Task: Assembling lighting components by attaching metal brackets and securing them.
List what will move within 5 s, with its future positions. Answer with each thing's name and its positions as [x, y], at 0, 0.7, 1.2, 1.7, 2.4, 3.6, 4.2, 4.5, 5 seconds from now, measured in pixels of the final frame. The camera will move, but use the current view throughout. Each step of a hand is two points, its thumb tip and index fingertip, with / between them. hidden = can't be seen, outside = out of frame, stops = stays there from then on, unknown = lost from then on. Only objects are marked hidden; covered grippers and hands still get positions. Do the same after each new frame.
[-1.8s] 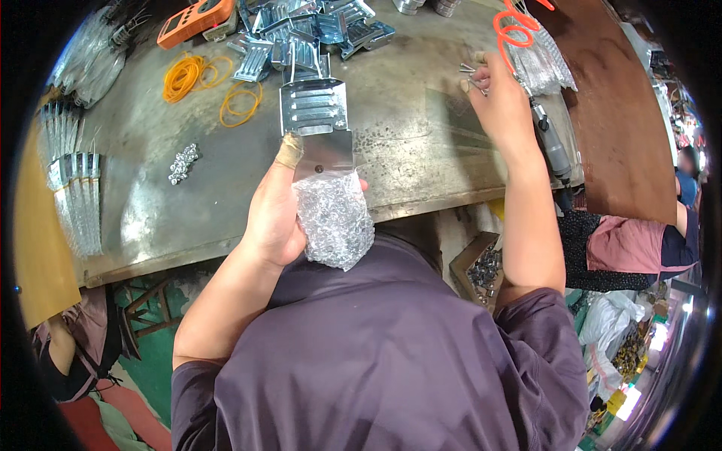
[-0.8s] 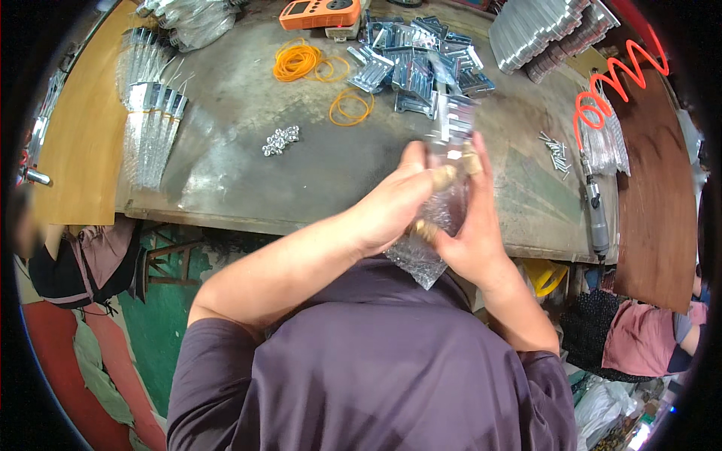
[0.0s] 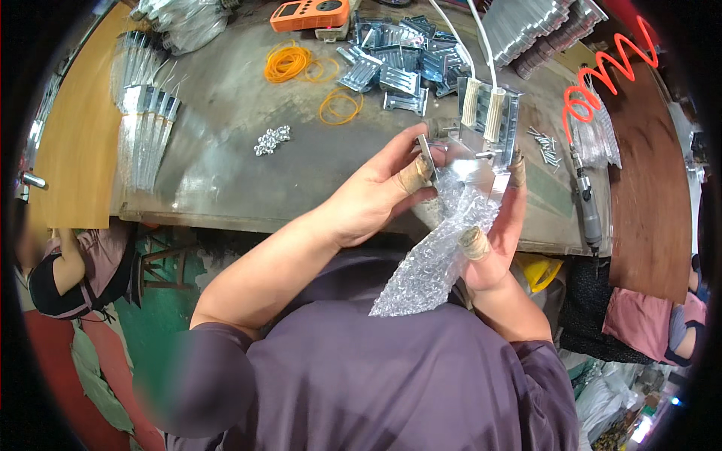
bubble-wrapped metal lighting component with white wires: [457, 209] [413, 216] [409, 213] [394, 218] [371, 221] stops
ribbed metal bracket: [490, 115] [406, 139] [396, 140] [385, 146] [366, 160] [368, 157] [373, 161] stops
ribbed metal bracket: [434, 161] [379, 141] [375, 135] [370, 144] [353, 153] [355, 155] [359, 162] stops
gray pneumatic screwdriver: [589, 212] [589, 212] [589, 212] [589, 212] [592, 194] [481, 160] [472, 162] stops
left hand: [432, 167]/[430, 129] [380, 154]/[366, 106] [379, 152]/[371, 107] [375, 148]/[365, 114] [361, 159]/[349, 135] [365, 164]/[349, 132] [292, 140]/[274, 107] [301, 151]/[302, 125] [346, 181]/[329, 166]
right hand: [468, 238]/[506, 143] [407, 228]/[427, 150] [401, 224]/[415, 155] [385, 236]/[398, 166] [586, 202]/[597, 188] [533, 145]/[513, 127] [522, 150]/[502, 132] stops

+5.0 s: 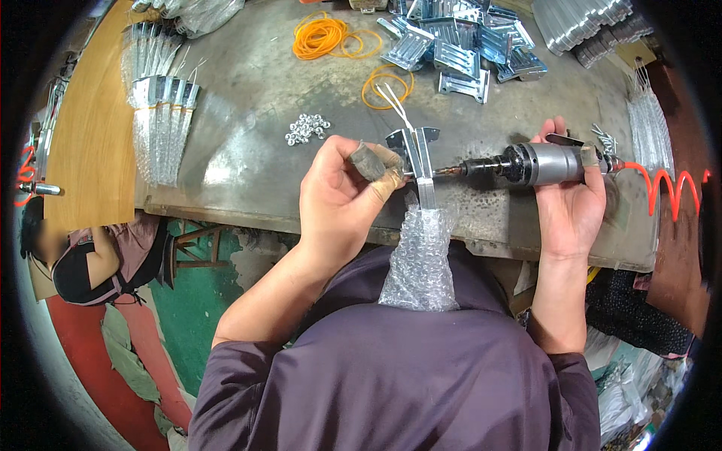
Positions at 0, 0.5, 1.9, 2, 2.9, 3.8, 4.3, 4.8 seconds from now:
bubble-wrapped metal lighting component with white wires: [424, 220] [424, 220] [424, 215] [415, 214] [416, 183] [448, 158] [458, 161] [449, 151]
ribbed metal bracket: [425, 152] [425, 152] [422, 147] [411, 155] [432, 218] [465, 202] [477, 207] [468, 201]
ribbed metal bracket: [408, 152] [408, 152] hidden hidden [394, 215] [452, 200] [463, 206] [455, 200]
gray pneumatic screwdriver: [537, 163] [538, 161] [533, 153] [530, 157] [558, 190] [562, 182] [569, 185] [560, 180]
left hand: [396, 178]/[376, 160] [397, 183]/[385, 163] [411, 187]/[410, 150] [430, 231]/[411, 132] [431, 233]/[454, 162] [466, 242]/[481, 130] [470, 260]/[487, 137] [466, 252]/[480, 126]
right hand: [589, 152]/[565, 127] [586, 152]/[565, 128] [586, 139]/[568, 114] [585, 142]/[566, 115] [609, 184]/[587, 145] [612, 178]/[592, 143] [614, 180]/[593, 146] [604, 174]/[579, 142]

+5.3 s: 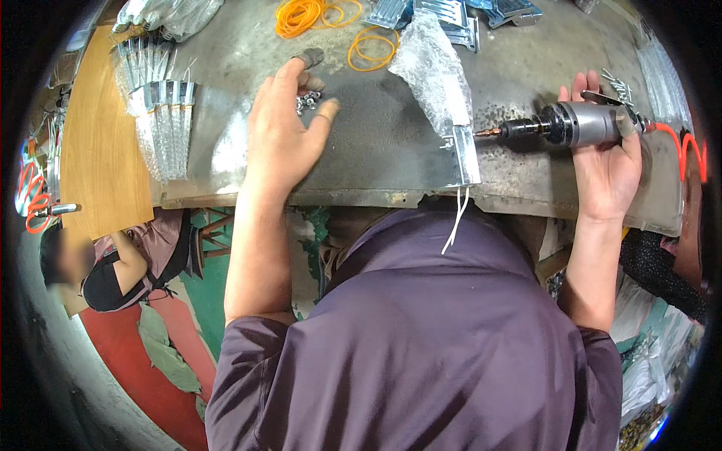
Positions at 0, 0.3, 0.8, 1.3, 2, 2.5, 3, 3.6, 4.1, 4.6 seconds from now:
bubble-wrapped metal lighting component with white wires: [444, 96] [444, 96] [444, 96] [444, 96] [444, 94] [440, 94] [436, 94] [447, 88] [489, 99] [342, 222]
ribbed metal bracket: [470, 154] [470, 154] [470, 154] [470, 154] [475, 158] [472, 160] [468, 161] [474, 147] [504, 158] [370, 243]
ribbed metal bracket: [457, 157] [457, 157] [457, 157] [457, 157] [462, 159] [457, 161] [451, 163] [460, 149] [463, 155] [345, 262]
gray pneumatic screwdriver: [570, 124] [571, 123] [572, 126] [568, 125] [571, 124] [574, 131] [597, 139] [669, 187] stops
left hand: [339, 107]/[300, 58] [317, 94]/[305, 59] [362, 128]/[365, 110] [430, 144]/[407, 131] [441, 143]/[443, 121] unknown
right hand: [623, 117]/[598, 82] [626, 119]/[600, 84] [626, 123]/[602, 89] [620, 121]/[595, 87] [622, 121]/[597, 85] [624, 130]/[613, 111] [650, 128]/[632, 101] [573, 155]/[591, 119] [475, 183]/[496, 179] [375, 252]/[389, 226]

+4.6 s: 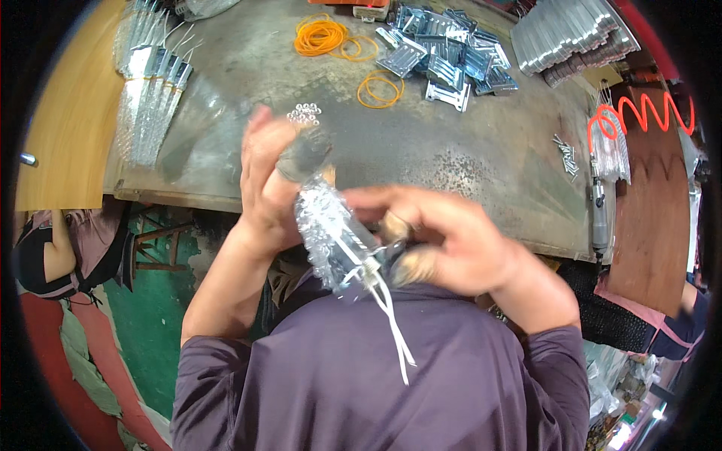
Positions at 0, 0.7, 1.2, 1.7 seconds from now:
bubble-wrapped metal lighting component with white wires: [336, 235] [294, 121] [327, 134] [288, 105]
ribbed metal bracket: [378, 250] [303, 66] [367, 132] [280, 38]
ribbed metal bracket: [347, 268] [286, 65] [278, 53] [269, 38]
yellow rubber band: [380, 89] [412, 67] [349, 67] hidden
left hand: [330, 168]/[311, 128] [323, 152]/[307, 107] [350, 165]/[303, 112] [299, 114]/[330, 92]
right hand: [393, 254]/[402, 235] [430, 65]/[414, 55] [399, 131]/[356, 98] [435, 307]/[376, 284]

